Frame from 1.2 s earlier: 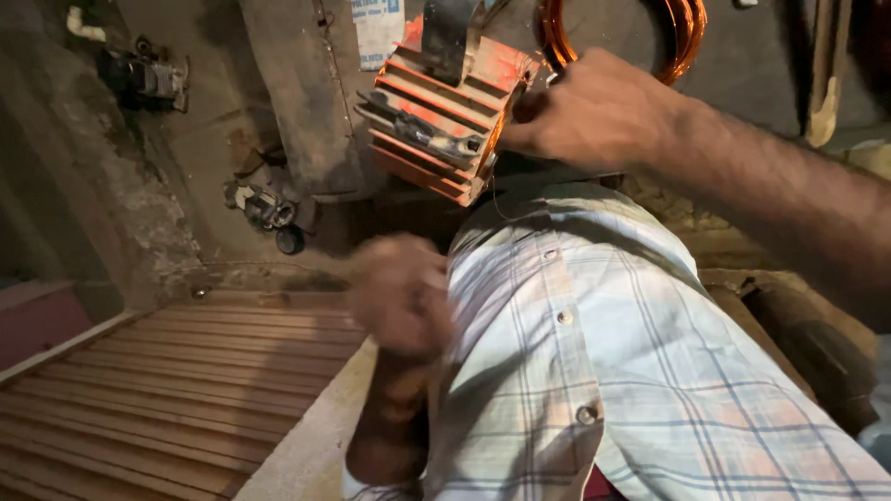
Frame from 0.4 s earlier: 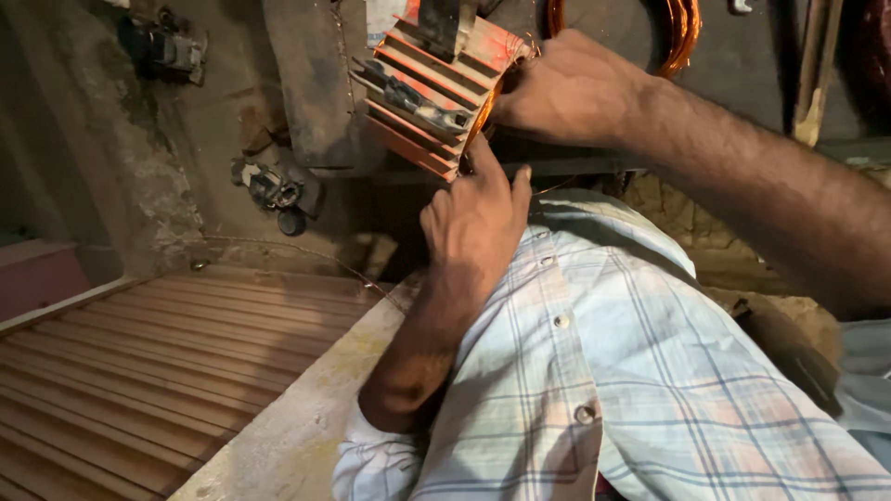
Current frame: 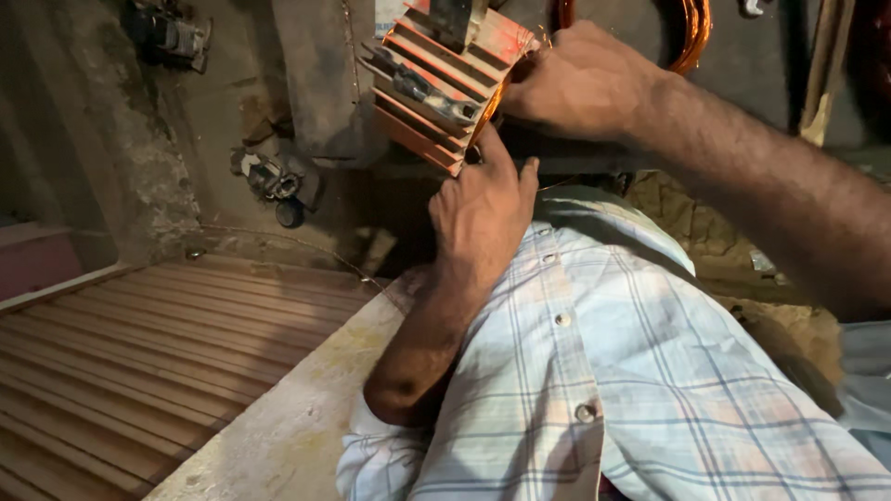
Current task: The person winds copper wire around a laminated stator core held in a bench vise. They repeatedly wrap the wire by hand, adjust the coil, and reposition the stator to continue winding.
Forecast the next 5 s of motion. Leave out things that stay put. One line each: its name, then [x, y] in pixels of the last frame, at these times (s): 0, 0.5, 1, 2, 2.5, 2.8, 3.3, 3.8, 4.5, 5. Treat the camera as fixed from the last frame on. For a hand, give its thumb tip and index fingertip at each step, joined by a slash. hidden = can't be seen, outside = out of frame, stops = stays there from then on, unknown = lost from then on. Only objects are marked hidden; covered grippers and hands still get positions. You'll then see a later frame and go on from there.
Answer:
orange finned stator housing: [443, 86] [448, 89] [455, 87] [455, 90] [422, 94] [422, 94] [422, 94] [422, 94] [435, 111] [405, 101]
thin copper wire strand: [548, 185] [549, 186] hidden hidden hidden hidden hidden hidden hidden [521, 203]
left hand: [537, 163]/[480, 122] [532, 164]/[476, 122] [524, 168]/[487, 129] [528, 176]/[499, 151] [487, 248]/[471, 203] [335, 152]/[340, 149] [333, 59]/[357, 48] [349, 51]/[372, 36] [400, 44]/[409, 46] [380, 39]/[388, 41]
right hand: [532, 97]/[512, 87] [535, 104]/[510, 91] [538, 98]/[530, 90] [554, 114]/[564, 108] [551, 181]/[513, 111] [595, 198]/[582, 141] [577, 198]/[584, 150] [577, 235]/[594, 214] [526, 248]/[539, 221] [551, 234]/[573, 212]

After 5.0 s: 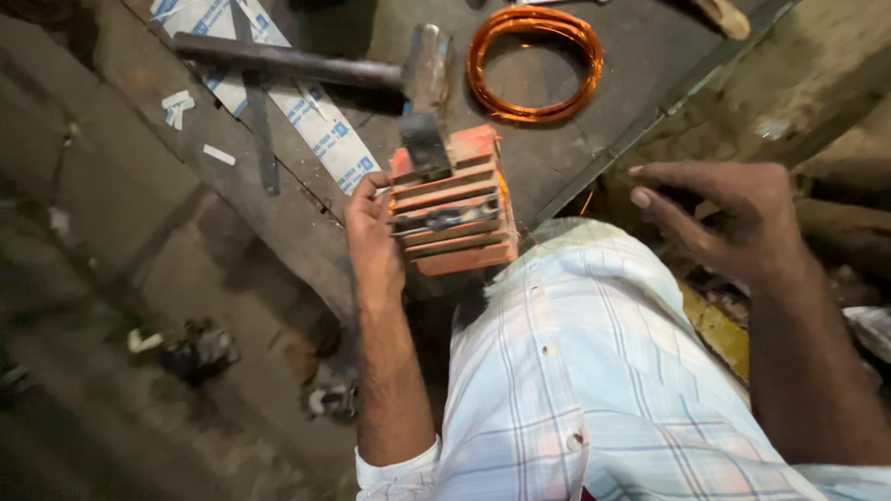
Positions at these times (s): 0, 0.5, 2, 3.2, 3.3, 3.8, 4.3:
orange finned stator housing: [451, 206] [447, 211] [464, 219] [490, 222] [491, 220] [481, 220] [477, 219]
thin copper wire strand: [586, 203] [578, 215] [534, 244] [601, 229] [606, 225] [604, 218] [602, 217]
left hand: [397, 183]/[401, 181] [400, 188]/[403, 177] [408, 212]/[416, 192] [436, 219]/[443, 203] [436, 218]/[440, 202] [432, 219]/[438, 201] [427, 214]/[435, 199]
right hand: [641, 200]/[643, 172] [645, 171]/[645, 147] [533, 187]/[528, 189] [632, 279]/[632, 268] [629, 281]/[629, 270] [637, 285]/[633, 274] [672, 283]/[664, 271]

